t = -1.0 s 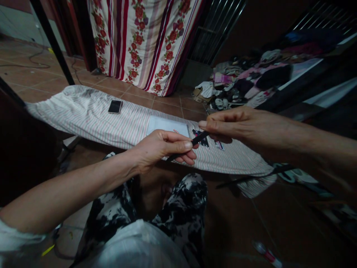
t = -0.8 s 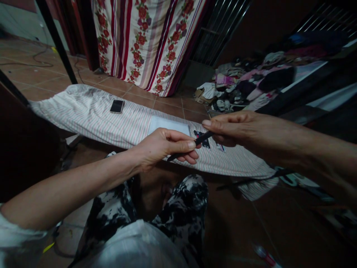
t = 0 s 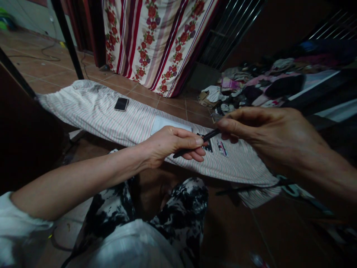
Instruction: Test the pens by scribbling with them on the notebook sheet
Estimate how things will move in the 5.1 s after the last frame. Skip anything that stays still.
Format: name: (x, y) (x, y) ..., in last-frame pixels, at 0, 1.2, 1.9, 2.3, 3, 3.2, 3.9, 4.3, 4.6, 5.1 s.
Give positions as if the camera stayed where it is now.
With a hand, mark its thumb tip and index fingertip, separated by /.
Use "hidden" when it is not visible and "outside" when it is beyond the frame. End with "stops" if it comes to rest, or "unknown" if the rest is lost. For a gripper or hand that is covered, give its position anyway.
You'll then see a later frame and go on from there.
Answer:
left hand: (208, 142)/(207, 149) (206, 142)/(204, 150) (206, 139)/(204, 144) (203, 146)/(204, 147) (206, 150)/(208, 146) (206, 149)/(205, 145) (211, 145)/(209, 141) (209, 147)/(203, 134) (211, 145)/(203, 132) (211, 144)/(205, 132)
right hand: (214, 120)/(220, 130) (212, 132)/(213, 130) (207, 128)/(207, 126) (206, 135)/(204, 131) (212, 137)/(209, 134) (214, 137)/(209, 135) (214, 130)/(206, 128) (211, 136)/(204, 131) (214, 134)/(206, 127) (216, 133)/(207, 125)

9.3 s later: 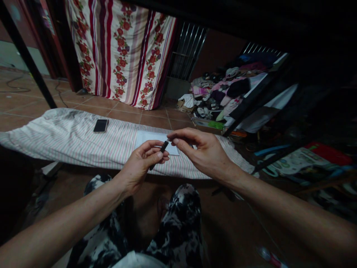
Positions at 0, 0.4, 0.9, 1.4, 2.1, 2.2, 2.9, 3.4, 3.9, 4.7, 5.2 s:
left hand: (166, 154)/(163, 145) (166, 154)/(163, 145) (166, 153)/(163, 145) (168, 153)/(164, 144) (169, 154)/(166, 140) (169, 155)/(165, 140) (167, 153)/(165, 137) (168, 154)/(166, 140) stops
right hand: (175, 140)/(167, 138) (176, 140)/(168, 139) (174, 142)/(166, 142) (176, 141)/(166, 141) (175, 144)/(167, 142) (175, 145)/(167, 142) (172, 142)/(166, 139) (172, 141)/(168, 139) (170, 141)/(170, 137) (170, 143)/(166, 144) (169, 144)/(164, 144)

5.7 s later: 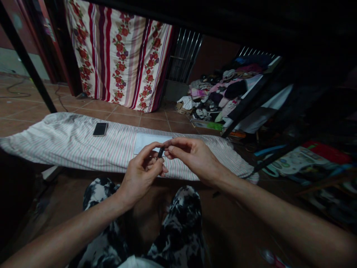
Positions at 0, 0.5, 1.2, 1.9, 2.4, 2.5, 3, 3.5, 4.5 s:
black pen: (159, 157) (158, 159) (152, 168) (144, 162) (148, 149) (149, 150) (150, 151) (150, 161) (151, 158)
orange pen cap: hidden hidden hidden (164, 143) (163, 144) (163, 144) (164, 140) (171, 146) (171, 155)
left hand: (165, 159)/(163, 145) (165, 161)/(162, 146) (161, 161)/(156, 150) (149, 156)/(144, 150) (151, 145)/(148, 142) (151, 147)/(149, 143) (153, 152)/(152, 147) (153, 164)/(152, 155) (155, 166)/(154, 151)
right hand: (167, 149)/(163, 147) (167, 152)/(165, 144) (164, 153)/(161, 148) (170, 149)/(168, 148) (164, 145)/(164, 144) (163, 145)/(163, 145) (164, 142)/(163, 141) (173, 143)/(169, 140) (173, 153)/(169, 151)

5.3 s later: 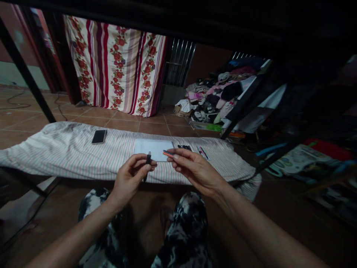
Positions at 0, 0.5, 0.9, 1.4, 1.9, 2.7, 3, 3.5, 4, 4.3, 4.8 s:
black pen: (147, 166) (144, 158) (160, 167) (163, 167) (163, 168) stops
orange pen cap: (168, 155) (174, 149) (173, 149) (175, 150) (174, 149) (172, 151) (171, 151) (170, 152) stops
left hand: (151, 165)/(149, 158) (150, 155)/(148, 149) (165, 171)/(163, 164) (168, 173)/(166, 166) (170, 173)/(167, 166) (169, 173)/(166, 166) (168, 172)/(166, 166) (167, 173)/(166, 166) (166, 174)/(167, 163) stops
right hand: (172, 157)/(167, 152) (176, 146)/(174, 145) (177, 143)/(172, 144) (178, 146)/(176, 144) (176, 146)/(173, 141) (173, 147)/(170, 141) (172, 147)/(170, 141) (171, 148)/(169, 143) (170, 149)/(168, 144) (169, 150)/(168, 145) (169, 153)/(169, 149)

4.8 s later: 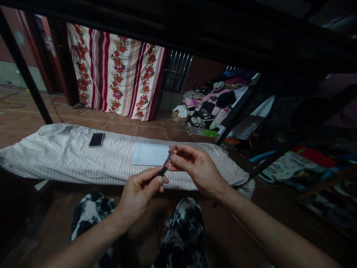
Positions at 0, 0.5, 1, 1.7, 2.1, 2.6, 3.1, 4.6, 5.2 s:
black pen: (162, 173) (161, 173) (159, 175) (155, 172) (157, 178) (156, 184) (152, 189) (153, 181) (155, 186)
orange pen cap: (170, 159) (168, 160) (166, 166) (161, 161) (165, 170) (164, 180) (164, 181) (161, 173) (162, 179)
left hand: (165, 178)/(168, 167) (165, 179)/(168, 168) (163, 178)/(166, 171) (160, 175)/(162, 170) (161, 183)/(158, 168) (157, 188)/(160, 171) (160, 191)/(163, 178) (159, 185)/(154, 176) (158, 190)/(156, 176)
right hand: (169, 157)/(169, 153) (169, 161)/(167, 158) (165, 165)/(166, 162) (156, 164)/(160, 161) (162, 170)/(164, 173) (159, 170)/(176, 191) (156, 167)/(172, 192) (161, 172)/(161, 178) (155, 169)/(171, 192)

